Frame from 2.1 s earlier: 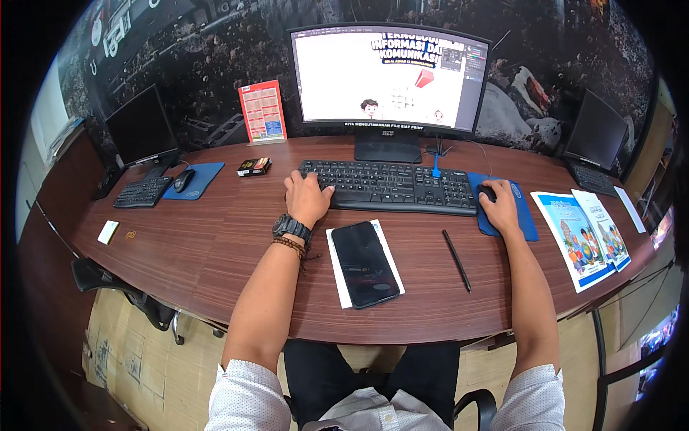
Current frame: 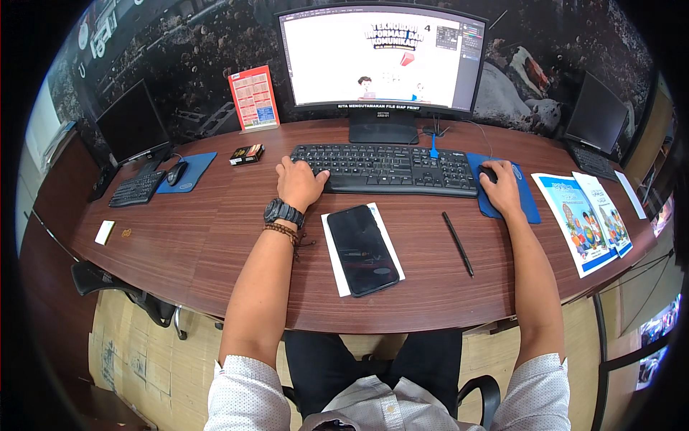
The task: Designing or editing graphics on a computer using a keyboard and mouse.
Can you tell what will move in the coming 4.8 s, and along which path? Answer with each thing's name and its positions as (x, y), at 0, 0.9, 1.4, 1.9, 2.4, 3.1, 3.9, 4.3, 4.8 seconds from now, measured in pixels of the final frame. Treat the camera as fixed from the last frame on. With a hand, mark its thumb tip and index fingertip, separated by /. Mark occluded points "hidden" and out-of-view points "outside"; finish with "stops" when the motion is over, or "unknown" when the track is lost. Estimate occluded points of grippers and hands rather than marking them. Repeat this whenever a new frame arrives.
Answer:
left hand: (325, 176)/(304, 176) (330, 168)/(307, 162) (335, 165)/(310, 160) (339, 175)/(305, 158) (338, 168)/(310, 163) (337, 167)/(310, 160) (335, 167)/(309, 161) (335, 165)/(311, 168) (336, 168)/(313, 160)

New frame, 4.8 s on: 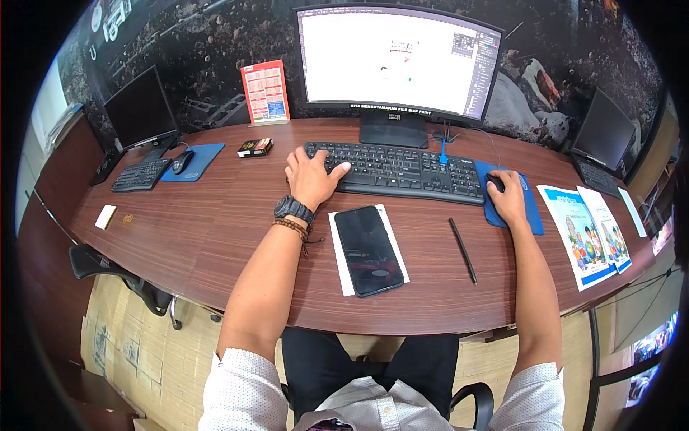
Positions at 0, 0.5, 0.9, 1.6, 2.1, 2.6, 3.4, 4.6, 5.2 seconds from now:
left hand: (345, 167)/(322, 158) (351, 170)/(335, 164) (352, 172)/(335, 165) (351, 170)/(336, 163) (349, 166)/(334, 166) (342, 164)/(318, 157) (346, 164)/(316, 151) (352, 179)/(314, 154) (352, 179)/(315, 156)

